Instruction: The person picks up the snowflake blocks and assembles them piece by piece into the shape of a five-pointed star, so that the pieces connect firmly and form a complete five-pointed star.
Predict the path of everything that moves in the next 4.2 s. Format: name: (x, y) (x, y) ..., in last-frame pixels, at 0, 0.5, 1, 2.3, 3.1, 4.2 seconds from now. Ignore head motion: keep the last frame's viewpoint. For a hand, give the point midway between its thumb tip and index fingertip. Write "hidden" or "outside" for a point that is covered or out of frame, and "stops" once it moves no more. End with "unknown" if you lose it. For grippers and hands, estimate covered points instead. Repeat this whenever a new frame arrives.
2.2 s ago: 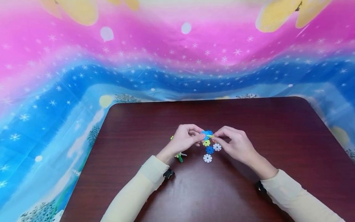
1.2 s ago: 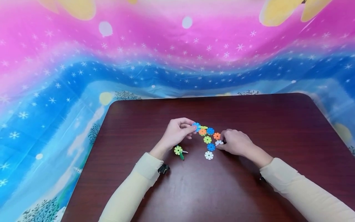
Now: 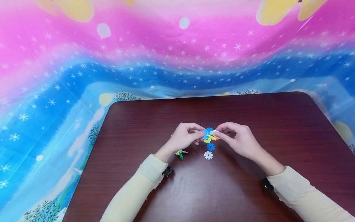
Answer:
blue snowflake block: (206, 134) (207, 135) (206, 135) hidden (182, 137) (182, 137)
yellow-green snowflake block: (211, 138) (212, 140) (211, 140) (186, 142) hidden hidden
white snowflake block: (214, 133) (212, 134) (209, 135) (188, 137) stops
white snowflake block: (209, 155) (209, 155) (209, 155) (209, 155) (208, 153) (205, 141)
left hand: (207, 133) (208, 134) (207, 134) (189, 133) (210, 156) (207, 142)

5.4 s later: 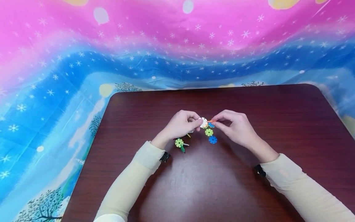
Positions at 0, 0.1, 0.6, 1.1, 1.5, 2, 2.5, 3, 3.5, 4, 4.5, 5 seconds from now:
white snowflake block: (204, 123) (204, 123) (203, 124) (191, 114) (190, 113) (190, 114) (194, 116) (200, 119) (203, 121) (202, 120) (201, 120) (192, 117)
orange snowflake block: (211, 121) (211, 121) (209, 123) (198, 112) (197, 111) (197, 111) (200, 113) (207, 117) (209, 119) (208, 117) (207, 117) (198, 114)
blue snowflake block: (212, 140) (212, 140) (212, 140) (212, 140) (212, 139) (215, 138) (214, 134) (212, 122) (209, 122) (208, 121) (205, 122) (197, 120)
left hand: (204, 124) (205, 124) (204, 125) (193, 115) (192, 114) (191, 115) (195, 117) (202, 120) (204, 122) (205, 122) (202, 121) (193, 119)
right hand: (214, 124) (213, 124) (210, 125) (215, 133) (216, 142) (217, 140) (216, 134) (216, 125) (213, 127) (211, 126) (207, 125) (212, 131)

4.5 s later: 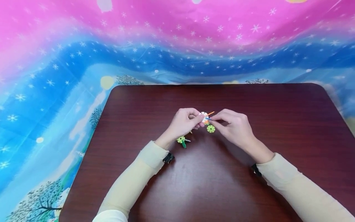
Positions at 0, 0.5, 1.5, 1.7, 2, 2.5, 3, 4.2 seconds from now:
white snowflake block: (204, 117) (195, 114) (198, 118) (198, 118) (199, 120) (202, 123) (203, 123) (162, 121)
orange snowflake block: (211, 113) (202, 111) (206, 115) (206, 115) (207, 117) (210, 119) (209, 121) (168, 118)
blue snowflake block: (209, 119) (202, 117) (205, 121) (205, 122) (207, 123) (210, 126) (210, 128) (169, 123)
yellow-green snowflake block: (211, 128) (210, 128) (213, 129) (214, 129) (219, 119) (220, 117) (217, 120) (173, 114)
left hand: (206, 118) (197, 115) (200, 119) (200, 120) (202, 121) (205, 124) (206, 125) (165, 122)
right hand: (211, 122) (215, 129) (213, 130) (214, 129) (220, 118) (223, 115) (220, 118) (194, 123)

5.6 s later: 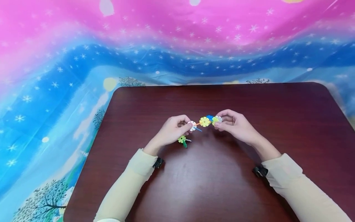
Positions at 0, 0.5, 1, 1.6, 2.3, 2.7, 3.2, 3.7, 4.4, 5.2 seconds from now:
blue snowflake block: (210, 119) (214, 121) (219, 112) (218, 112) (220, 111) (217, 112) (214, 115) (214, 114) (200, 106) (199, 104)
yellow-green snowflake block: (215, 121) (218, 125) (221, 116) (215, 119) (214, 116) (212, 118) (210, 120) (210, 120) (198, 113) (197, 109)
white snowflake block: (219, 119) (221, 124) (223, 118) hidden hidden hidden (214, 119) (214, 118) (203, 113) (202, 110)
white snowflake block: (192, 126) (197, 128) (199, 130) (199, 128) (197, 125) (198, 131) (196, 129) (194, 127) hidden hidden
orange snowflake block: (198, 124) (203, 127) (205, 129) (205, 128) (203, 124) hidden hidden hidden hidden hidden
blue snowflake block: (199, 129) (203, 132) (205, 134) (205, 133) (203, 129) (203, 132) (201, 136) (201, 134) (192, 128) (193, 127)
yellow-green snowflake block: (205, 121) (209, 125) (212, 127) (212, 126) (210, 122) (209, 124) (207, 127) (207, 125) (197, 119) (197, 117)
left hand: (194, 127) (199, 129) (201, 131) (201, 129) (201, 123) (208, 123) (209, 126) (208, 123) (197, 114) (199, 109)
right hand: (218, 121) (220, 123) (219, 115) (220, 112) (221, 111) (217, 113) (213, 119) (212, 117) (218, 119) (221, 122)

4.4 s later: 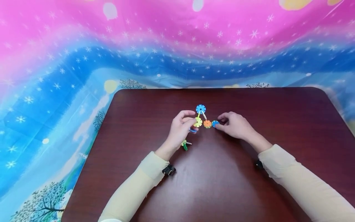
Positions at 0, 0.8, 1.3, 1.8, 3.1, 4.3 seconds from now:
blue snowflake block: (201, 109) (200, 107) (193, 108) (200, 113) (168, 114) (168, 117)
yellow-green snowflake block: (199, 115) (198, 112) hidden hidden (170, 121) hidden
white snowflake block: (204, 115) (203, 112) (200, 113) (206, 118) (175, 118) (173, 122)
white snowflake block: hidden hidden (190, 134) (194, 138) (166, 139) (162, 142)
blue snowflake block: (193, 131) (194, 130) (195, 131) (201, 136) (173, 137) (169, 140)
yellow-green snowflake block: (198, 122) (198, 120) (196, 122) (203, 126) (172, 127) (169, 130)
blue snowflake block: (215, 124) (219, 124) (213, 122) (212, 123) (180, 121) (178, 126)
green, yellow and white snowflake cluster: (185, 145) (185, 145) (185, 145) (185, 145) (185, 145) (192, 136)
left hand: (198, 117) (200, 112) (202, 110) (207, 115) (175, 118) (175, 118)
right hand: (218, 122) (221, 125) (217, 123) (215, 122) (201, 126) (192, 138)

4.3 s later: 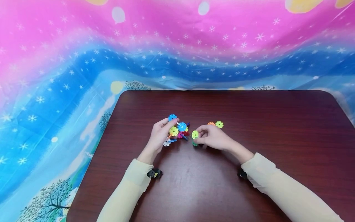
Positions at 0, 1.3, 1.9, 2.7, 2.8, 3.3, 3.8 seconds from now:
blue snowflake block: (172, 118) (198, 121) (199, 123) (194, 122) (194, 122) (195, 132) hidden
white snowflake block: (177, 123) (205, 124) (207, 125) (201, 122) (201, 122) hidden hidden
white snowflake block: (166, 142) (201, 146) (202, 148) (206, 145) (207, 145) (214, 144) (214, 145)
orange snowflake block: (170, 137) (203, 140) (205, 142) (205, 138) (206, 138) (210, 139) (210, 139)
blue snowflake block: (173, 141) (208, 142) (210, 144) (211, 140) (212, 139) (216, 137) (216, 137)
yellow-green snowflake block: (174, 131) (206, 134) (207, 136) (205, 131) stops
blue snowflake block: (183, 127) (212, 126) (214, 127) (208, 122) (208, 122) (204, 123) (205, 123)
green, yellow and white snowflake cluster: (196, 137) (226, 122) (226, 122) (217, 114) (217, 113) (209, 113) (209, 112)
left hand: (179, 120) (212, 125) (214, 126) (208, 121) stops
right hand: (196, 139) (226, 120) (226, 121) (224, 122) (224, 123) stops

